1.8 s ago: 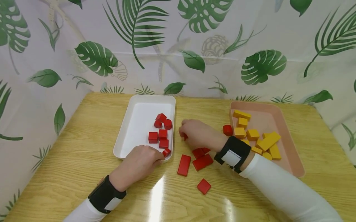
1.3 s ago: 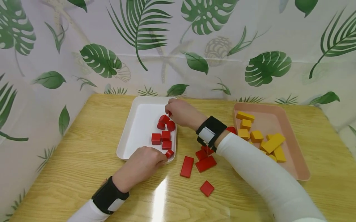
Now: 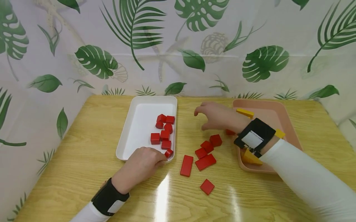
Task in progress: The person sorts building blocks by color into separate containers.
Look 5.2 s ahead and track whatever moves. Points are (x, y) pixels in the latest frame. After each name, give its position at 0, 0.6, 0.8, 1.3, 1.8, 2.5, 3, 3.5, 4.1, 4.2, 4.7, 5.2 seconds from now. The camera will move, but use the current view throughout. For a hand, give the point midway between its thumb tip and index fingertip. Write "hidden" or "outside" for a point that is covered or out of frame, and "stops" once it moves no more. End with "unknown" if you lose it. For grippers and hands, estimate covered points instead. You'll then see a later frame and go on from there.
white plastic tray: (147, 128) (147, 128) (147, 128) (148, 129) (157, 134) stops
red cube: (216, 140) (216, 139) (215, 139) (190, 122) (155, 136) (156, 142) stops
red cylinder block: (230, 132) (230, 132) (230, 132) (230, 132) (230, 132) (230, 132) hidden hidden (181, 120) (174, 124) (164, 135) (165, 135)
left hand: (171, 159) (172, 159) (172, 159) (174, 161) (178, 167) stops
right hand: (202, 123) (216, 140) (216, 140) (193, 124) (161, 136) (176, 131) (220, 128) (225, 128) (184, 124) (178, 126) (168, 134) (169, 131)

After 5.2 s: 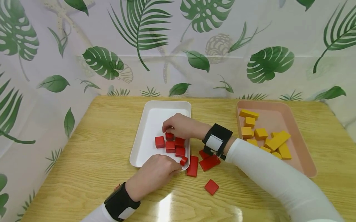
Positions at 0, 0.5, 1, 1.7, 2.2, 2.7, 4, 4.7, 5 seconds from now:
red triangular block: (211, 148) (211, 148) (211, 148) (212, 146) (212, 144) (182, 122) (163, 130) stops
right hand: (173, 131) (200, 137) (213, 148) (213, 147) (213, 145) (185, 127) (183, 131) (205, 155) (206, 154)

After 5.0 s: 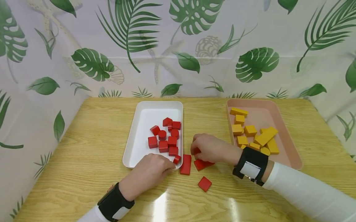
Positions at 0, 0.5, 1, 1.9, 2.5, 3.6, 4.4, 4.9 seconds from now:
flat red square block: (197, 152) (185, 139) (167, 158) stops
long red rectangular block: (204, 163) (204, 163) (204, 163) (204, 163) (204, 165) (156, 117) (155, 120) (155, 120)
right hand: (198, 153) (185, 141) (170, 157) (192, 152) (205, 160) (161, 119) (165, 124) (189, 155)

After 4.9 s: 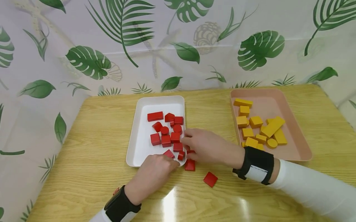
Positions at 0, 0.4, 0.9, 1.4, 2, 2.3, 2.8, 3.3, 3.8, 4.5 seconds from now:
long red rectangular block: (190, 163) (190, 163) (193, 149) (162, 136) (145, 149) stops
flat red square block: (210, 179) (210, 179) (210, 179) (210, 179) (210, 179) (210, 179) (210, 179) (210, 179) (209, 181) (152, 127)
right hand: (192, 150) (193, 161) (195, 149) (167, 137) (153, 147) (152, 146) (182, 143) (210, 178) (207, 178) (160, 127)

